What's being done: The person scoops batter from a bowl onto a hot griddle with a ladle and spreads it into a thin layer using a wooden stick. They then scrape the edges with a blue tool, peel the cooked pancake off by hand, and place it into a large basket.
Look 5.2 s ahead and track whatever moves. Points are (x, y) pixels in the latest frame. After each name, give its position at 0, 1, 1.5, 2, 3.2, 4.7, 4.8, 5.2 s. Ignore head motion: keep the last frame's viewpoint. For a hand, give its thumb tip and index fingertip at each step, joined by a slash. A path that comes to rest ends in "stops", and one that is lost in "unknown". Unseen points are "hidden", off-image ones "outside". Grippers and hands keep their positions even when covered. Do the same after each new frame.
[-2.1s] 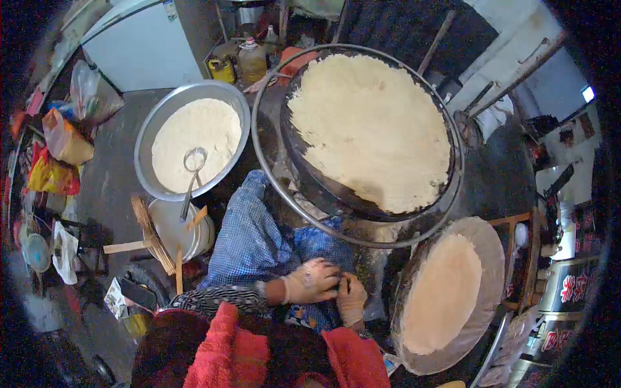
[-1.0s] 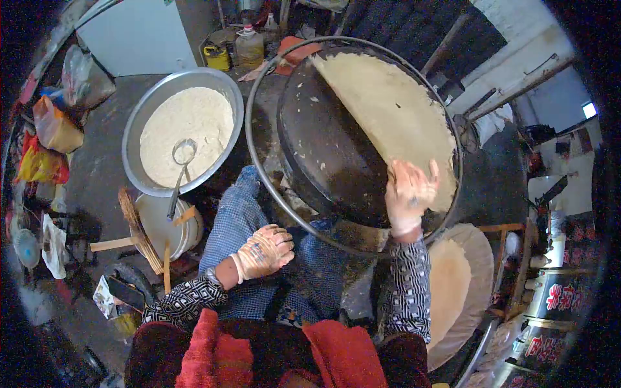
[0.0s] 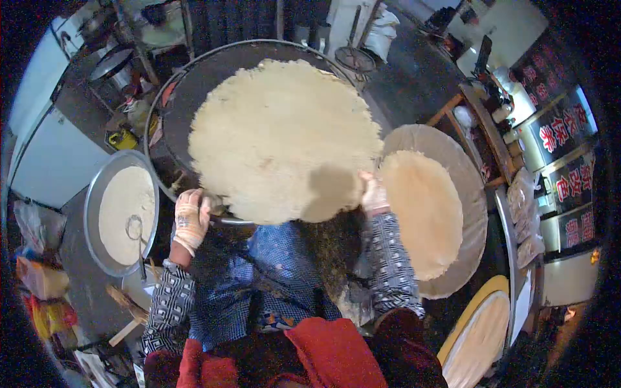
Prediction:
large thin cooked pancake: (285, 141) (426, 210) (425, 214) stops
left hand: (212, 207)/(204, 190) (226, 226)/(216, 215) (233, 230)/(223, 219) (385, 254)/(382, 242) outside (256, 359)/(258, 356) (270, 374)/(271, 368) outside
right hand: (366, 176)/(359, 173) (395, 236)/(399, 230) (394, 244)/(397, 245) (385, 240)/(390, 233) (301, 339)/(294, 334) (287, 337)/(269, 323) (295, 339)/(277, 324) (343, 349)/(330, 336)

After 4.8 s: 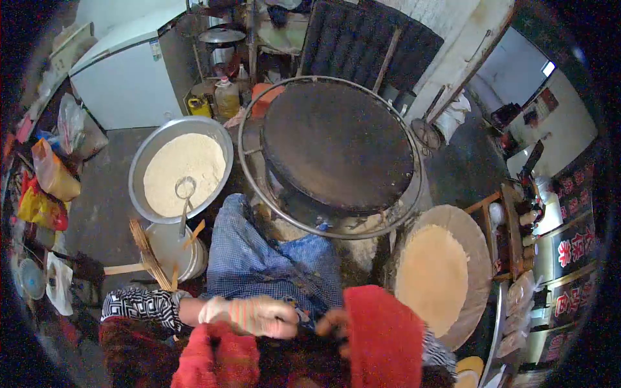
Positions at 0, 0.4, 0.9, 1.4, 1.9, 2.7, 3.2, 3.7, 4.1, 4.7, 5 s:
long flat wooden spreading stick: (195, 232) (195, 232) (195, 232) (195, 232) (189, 237) (308, 198) (405, 225) (278, 177) (252, 165) (247, 164) (238, 167)
metal ladle with blue handle: (185, 204) (185, 204) (185, 204) (185, 204) (185, 204) (185, 204) (185, 204) (187, 206) (192, 201) (205, 183) (208, 195)
left hand: (291, 333)/(288, 332) (299, 361)/(302, 352) (175, 355)/(195, 373) (226, 292)/(232, 296) (156, 235)/(167, 240) (251, 210)/(255, 194) (315, 240)/(306, 237) (184, 217)/(185, 221) (192, 216)/(196, 219) (192, 204)/(193, 187) (208, 215)/(205, 206)
right hand: (310, 321)/(294, 308) (336, 349)/(327, 338) (330, 330)/(324, 324) (344, 340)/(340, 340) (195, 233)/(196, 226) (327, 269)/(327, 267) (377, 265)/(367, 267) (269, 251)/(271, 250) (238, 236)/(238, 238) (231, 228)/(232, 231) (229, 229)/(229, 232)

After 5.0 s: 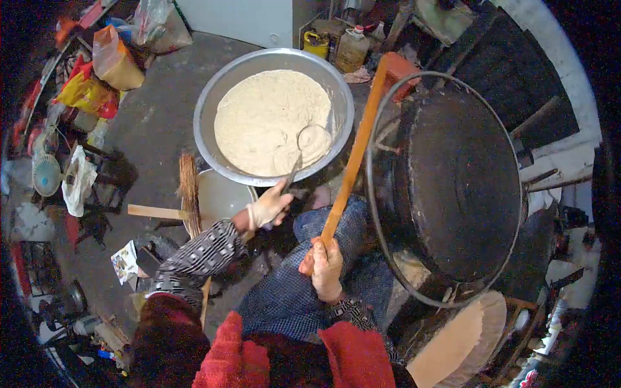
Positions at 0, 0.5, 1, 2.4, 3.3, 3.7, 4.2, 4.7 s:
long flat wooden spreading stick: (355, 157) (471, 233) (495, 266) (504, 318) (464, 273) (460, 271) (460, 266) (473, 270)
metal ladle with blue handle: (297, 163) (270, 183) (270, 145) (392, 143) (264, 185) stops
left hand: (291, 198)/(290, 180) (268, 205)/(264, 210) (269, 176)/(270, 183) (357, 232)/(368, 210) (398, 299)/(411, 283) (398, 296)/(409, 281) (396, 294)/(406, 278) (395, 285)/(401, 267)
right hand: (318, 241)/(314, 241) (393, 278)/(390, 278) (436, 290)/(436, 293) (456, 314)/(453, 309) (442, 295)/(442, 298) (444, 295)/(446, 299) (446, 294)/(449, 298) (452, 296)/(453, 298)

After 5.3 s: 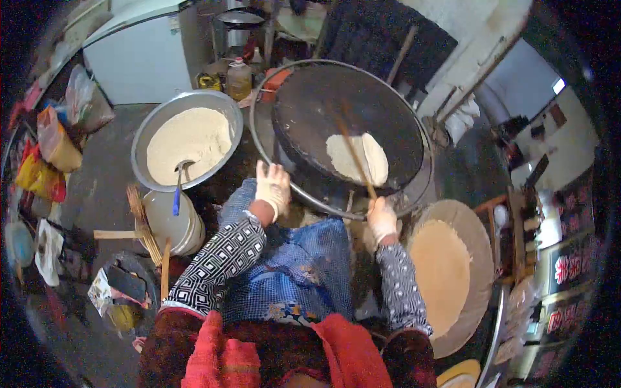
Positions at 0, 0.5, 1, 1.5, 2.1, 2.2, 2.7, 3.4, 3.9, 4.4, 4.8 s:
round rotating griddle with metal ring: (347, 130) (330, 122) (340, 131) (349, 136) (352, 141) (353, 136) (375, 132) (383, 135) (371, 137) (367, 137) (357, 137)
long flat wooden spreading stick: (356, 160) (368, 146) (381, 154) (385, 165) (388, 160) (376, 162) (399, 168) (389, 161) (401, 163) (395, 170) (401, 171)
left hand: (292, 192)/(288, 173) (302, 197)/(299, 190) (297, 192)/(295, 186) (282, 178)/(282, 163) (305, 204)/(308, 186) (301, 201)/(304, 184) (292, 189)/(292, 167) (323, 219)/(319, 198) (302, 200)/(302, 182) (316, 209)/(315, 197) (316, 216)/(314, 202)
right hand: (372, 201)/(375, 205) (380, 192)/(386, 194) (386, 198)/(391, 204) (390, 203)/(396, 208) (394, 200)/(399, 206) (385, 203)/(390, 209) (402, 209)/(404, 214) (397, 213)/(402, 215) (406, 207)/(411, 212) (405, 216)/(409, 219) (406, 209)/(412, 214)

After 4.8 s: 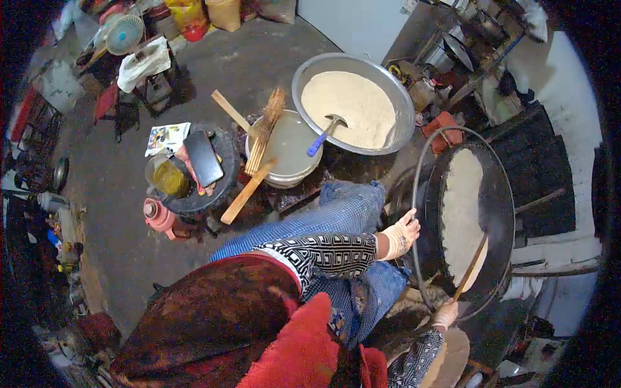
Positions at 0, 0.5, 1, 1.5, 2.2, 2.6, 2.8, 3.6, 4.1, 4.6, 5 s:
round rotating griddle with metal ring: (475, 219) (481, 234) (471, 231) (474, 236) (483, 244) stops
long flat wooden spreading stick: (471, 268) (472, 273) (464, 276) (461, 262) (473, 279) (471, 282) (473, 284) (472, 280) (464, 270) (472, 276) (474, 283)
left hand: (405, 243)/(412, 232) (407, 228)/(420, 219) (409, 245)/(413, 236) (410, 232)/(412, 228) (405, 262)/(416, 250) (407, 239)/(417, 231) (408, 233)/(418, 221) (401, 246)/(414, 234) (408, 262)/(421, 246) (402, 256)/(416, 242) (408, 234)/(418, 220)
right hand: (449, 296)/(448, 302) (445, 307)/(443, 313) (445, 311)/(444, 317) (439, 310)/(437, 315) (447, 312)/(446, 317) (445, 315)/(442, 319) (446, 315)/(443, 319) (442, 314)/(441, 320) (439, 313)/(438, 318) (442, 315)/(441, 319) (445, 315)/(443, 320)

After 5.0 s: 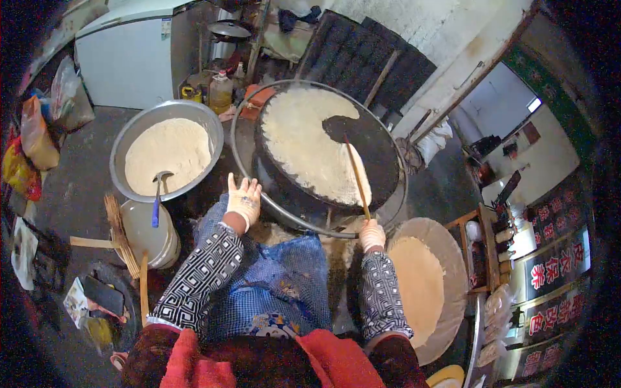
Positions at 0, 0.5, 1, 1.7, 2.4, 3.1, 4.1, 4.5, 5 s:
round rotating griddle with metal ring: (329, 148) (325, 151) (331, 155) (335, 156) (332, 160) (330, 155) (314, 158) stops
long flat wooden spreading stick: (357, 178) (349, 176) (359, 182) (339, 178) (355, 180) (358, 179) (347, 180) (360, 184) (354, 185)
left hand: (259, 201)/(257, 185) (277, 223)/(276, 205) (264, 213)/(263, 193) (279, 226)/(283, 207) (284, 232)/(286, 209) (261, 211)/(263, 191) (268, 216)/(271, 203) (255, 199)/(259, 189) (279, 223)/(281, 208)

